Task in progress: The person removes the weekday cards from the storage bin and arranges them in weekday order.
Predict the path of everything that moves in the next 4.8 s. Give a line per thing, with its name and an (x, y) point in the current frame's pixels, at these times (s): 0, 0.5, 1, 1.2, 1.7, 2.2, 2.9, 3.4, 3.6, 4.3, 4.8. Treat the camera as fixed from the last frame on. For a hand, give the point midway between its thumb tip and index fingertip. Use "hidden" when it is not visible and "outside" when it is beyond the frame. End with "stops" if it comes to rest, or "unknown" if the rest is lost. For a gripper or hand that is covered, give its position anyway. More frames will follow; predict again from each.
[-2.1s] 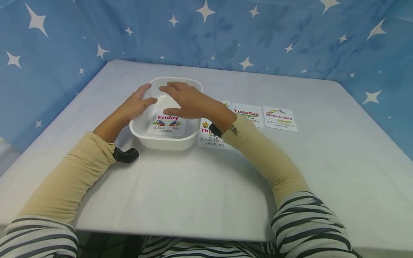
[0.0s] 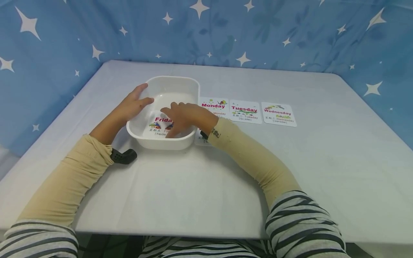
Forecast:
Friday flashcard: (164, 125) (161, 125) (159, 120) (159, 119) (168, 110) (208, 116) (252, 131) (252, 133) stops
right hand: (165, 124) (163, 126) (161, 122) (159, 120) (172, 112) (215, 125) (260, 138) (260, 140) (259, 143) stops

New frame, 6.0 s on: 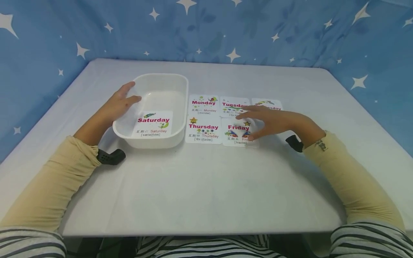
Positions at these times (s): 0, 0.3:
right hand: (246, 130) (242, 123)

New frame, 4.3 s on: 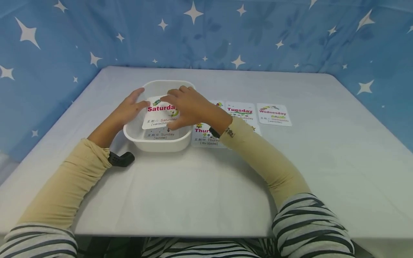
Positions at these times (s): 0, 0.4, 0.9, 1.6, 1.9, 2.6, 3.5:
Saturday flashcard: (162, 113) (179, 107) (194, 106) (247, 119) (278, 134) (282, 137) (282, 138)
right hand: (167, 113) (183, 106) (201, 109) (257, 123) (288, 137) (291, 143) (291, 144)

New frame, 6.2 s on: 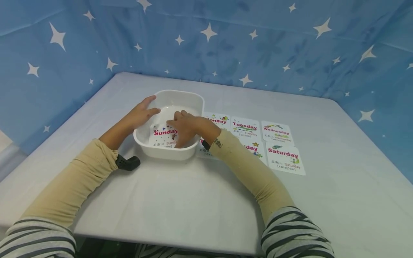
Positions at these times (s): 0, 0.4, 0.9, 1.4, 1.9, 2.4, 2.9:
Sunday flashcard: (165, 136) (165, 135) (181, 112) (228, 125) (242, 173) (246, 185) (247, 185)
right hand: (172, 136) (168, 133) (186, 116) (234, 131) (248, 180) (255, 195) (257, 196)

